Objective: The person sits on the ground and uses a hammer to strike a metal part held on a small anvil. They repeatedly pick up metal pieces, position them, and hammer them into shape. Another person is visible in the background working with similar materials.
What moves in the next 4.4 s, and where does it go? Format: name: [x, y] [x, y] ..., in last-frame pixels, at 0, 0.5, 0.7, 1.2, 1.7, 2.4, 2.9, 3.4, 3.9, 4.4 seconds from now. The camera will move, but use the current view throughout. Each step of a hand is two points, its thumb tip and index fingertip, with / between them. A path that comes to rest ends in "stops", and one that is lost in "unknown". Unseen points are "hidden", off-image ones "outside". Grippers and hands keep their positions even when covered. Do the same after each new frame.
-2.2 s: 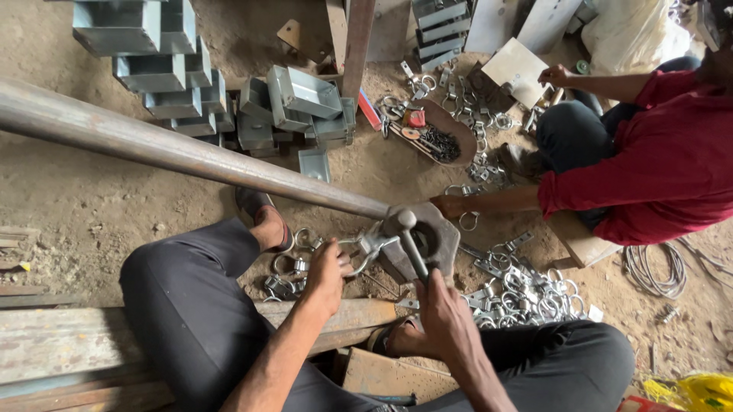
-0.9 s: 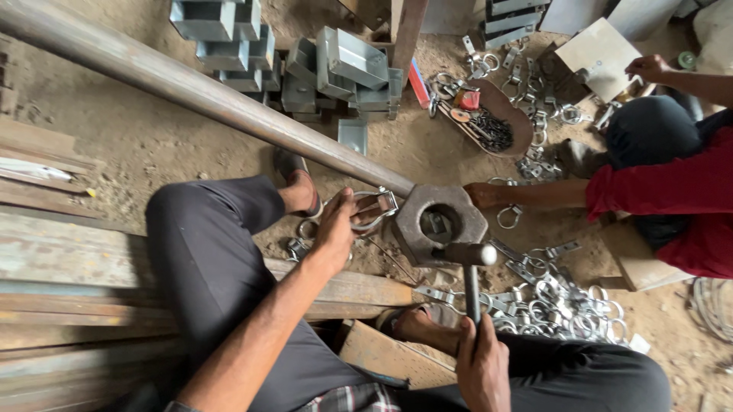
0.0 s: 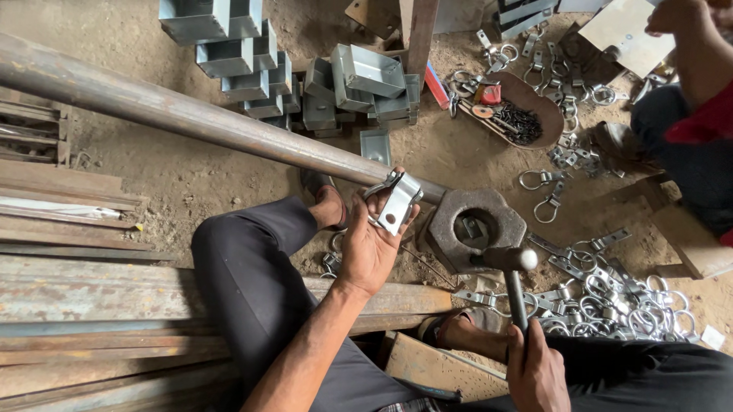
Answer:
steel hammer: [513, 287] [511, 287] [507, 287] [500, 292] [448, 291] [462, 288] [544, 300] [663, 360] [639, 344] [630, 342]
shiny ring with hinged bracket: [393, 200] [398, 206] [400, 214] [420, 206] [490, 201] hidden hidden hidden hidden hidden
small metal split pin: hidden hidden hidden hidden hidden hidden hidden [464, 233] [458, 250] [458, 256]
left hand: [355, 196]/[372, 208] [363, 198]/[386, 186] [373, 199]/[388, 197] [406, 182]/[409, 187] [499, 168]/[479, 178] [514, 129]/[502, 132] [447, 233]/[442, 236] [462, 241]/[461, 235] [465, 258]/[457, 250] [433, 361]/[428, 346]
right hand: [516, 329]/[525, 326] [512, 331]/[517, 332] [508, 333]/[518, 323] [500, 333]/[503, 333] [455, 317]/[474, 309] [472, 334]/[477, 321] [554, 352]/[538, 341] [656, 389]/[614, 382] [642, 368]/[604, 368] [634, 363]/[599, 363]

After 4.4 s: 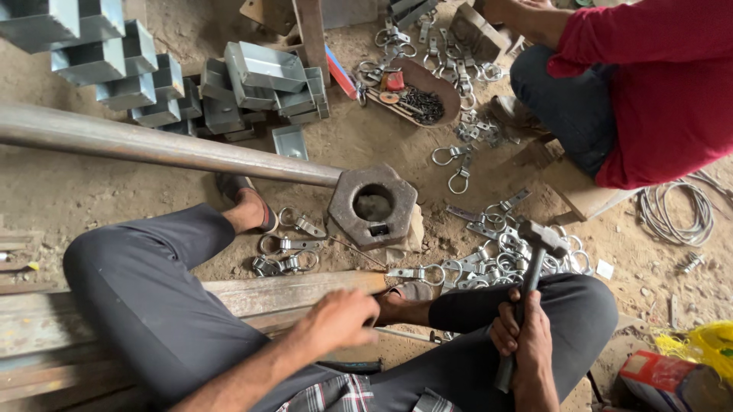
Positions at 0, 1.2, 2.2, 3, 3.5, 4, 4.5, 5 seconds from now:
steel hammer: [533, 271] [526, 268] [493, 264] [496, 216] [507, 289] [516, 294] stops
short steel chisel: hidden [372, 196] [400, 212] [397, 198] [351, 187] [383, 212] [365, 213] [358, 202]
left hand: [372, 330]/[366, 317] [382, 213]/[374, 196] [405, 227]/[397, 209] [400, 214]/[389, 203] [364, 200]/[364, 205] [384, 227]/[379, 214] [375, 229]/[368, 223] [375, 216]/[372, 207]
right hand: [537, 289]/[511, 296] [530, 289]/[506, 297] [494, 302]/[487, 314] [472, 262]/[470, 263] [501, 325]/[492, 336] [513, 320]/[501, 339] stops

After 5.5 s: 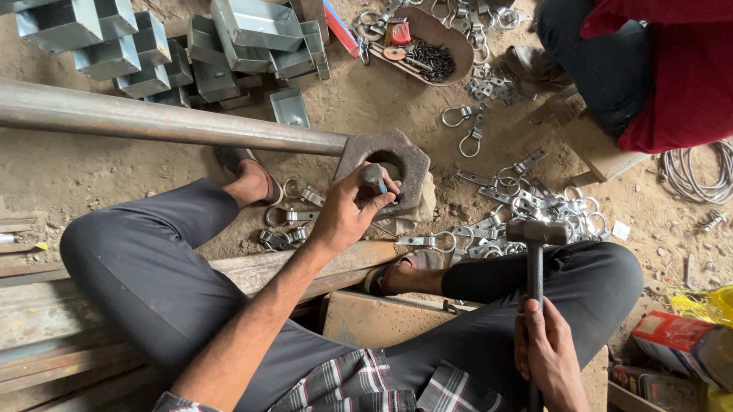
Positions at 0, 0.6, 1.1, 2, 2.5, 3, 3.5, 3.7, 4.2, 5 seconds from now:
steel hammer: [535, 269] [496, 250] [484, 211] [465, 188] [481, 201] [559, 283] [569, 288] [570, 288] [569, 288] [501, 249]
short steel chisel: [376, 181] [388, 194] [391, 186] [398, 184] [399, 199] [381, 178] [379, 181] [375, 174] [383, 186] [398, 202]
left hand: [394, 199]/[391, 186] [401, 204]/[398, 194] [400, 197]/[394, 183] [408, 195]/[401, 181] [409, 205]/[406, 194] [394, 190]/[393, 185] [396, 185]/[395, 182] [390, 181]/[391, 179] [399, 193]/[398, 188] [412, 214]/[404, 193]
right hand: [532, 298]/[517, 313] [484, 300]/[491, 287] [463, 274]/[475, 264] [474, 264]/[485, 263] [483, 262]/[477, 271] [559, 317]/[537, 327] [570, 319]/[543, 326] [571, 317]/[544, 328] [571, 315]/[544, 327] [507, 280]/[499, 287]

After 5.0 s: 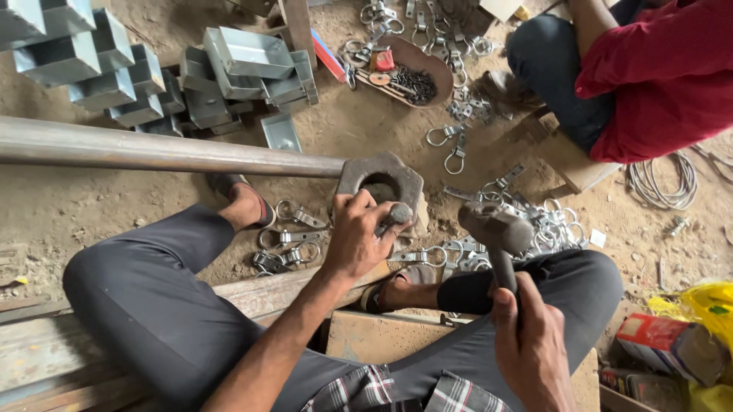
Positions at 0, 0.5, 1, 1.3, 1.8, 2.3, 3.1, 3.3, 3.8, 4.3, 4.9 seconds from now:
steel hammer: [500, 259] [469, 234] [434, 230] [502, 236] [472, 232] [482, 226] [459, 210] [597, 197] [474, 236] [446, 241] [426, 232]
short steel chisel: [394, 217] [394, 212] [391, 215] [400, 209] [400, 206] [403, 206] [395, 202] [392, 203] [366, 180] [371, 185] [327, 212]
left hand: [409, 228]/[399, 209] [407, 222]/[396, 205] [410, 222]/[401, 206] [410, 220]/[401, 199] [413, 220]/[398, 199] [415, 219]/[401, 200] [406, 219]/[390, 201] [408, 217]/[391, 198] [377, 190]/[372, 190] [382, 196]/[369, 190] [324, 209]/[320, 206]
right hand: [509, 288]/[500, 295] [478, 267]/[474, 285] [447, 258]/[446, 266] [475, 261]/[463, 274] [457, 260]/[458, 269] [458, 257]/[460, 259] [470, 246]/[465, 267] [550, 254]/[528, 259] [476, 264]/[469, 293] [459, 270]/[460, 292] [432, 262]/[438, 277]

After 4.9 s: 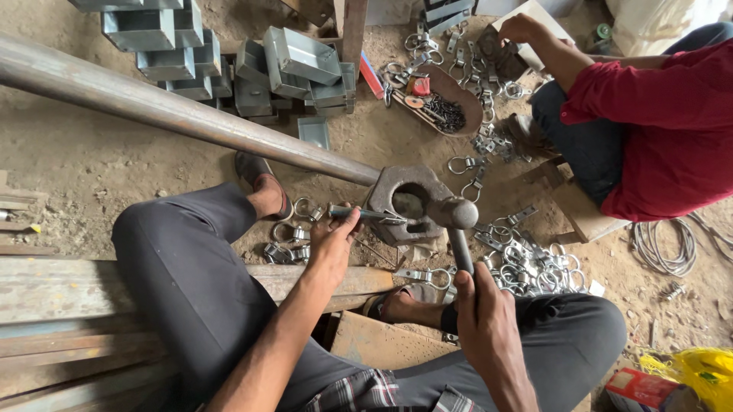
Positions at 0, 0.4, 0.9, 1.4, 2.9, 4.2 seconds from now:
steel hammer: [459, 244] [413, 235] [463, 250] [471, 271] [481, 267] [521, 242]
short steel chisel: [357, 214] [356, 213] [366, 209] [384, 211] [419, 216] [424, 217]
small metal split pin: [396, 220] [398, 221] [400, 223] [417, 225] hidden hidden
left hand: [356, 210]/[351, 207] [354, 212]/[353, 214] [369, 210]/[364, 205] [385, 214]/[378, 205] [435, 223]/[424, 206] [436, 231]/[421, 211]
right hand: [464, 271]/[463, 288] [419, 262]/[421, 269] [468, 275]/[461, 298] [476, 292]/[465, 316] [487, 284]/[471, 308] [520, 281]/[506, 279]

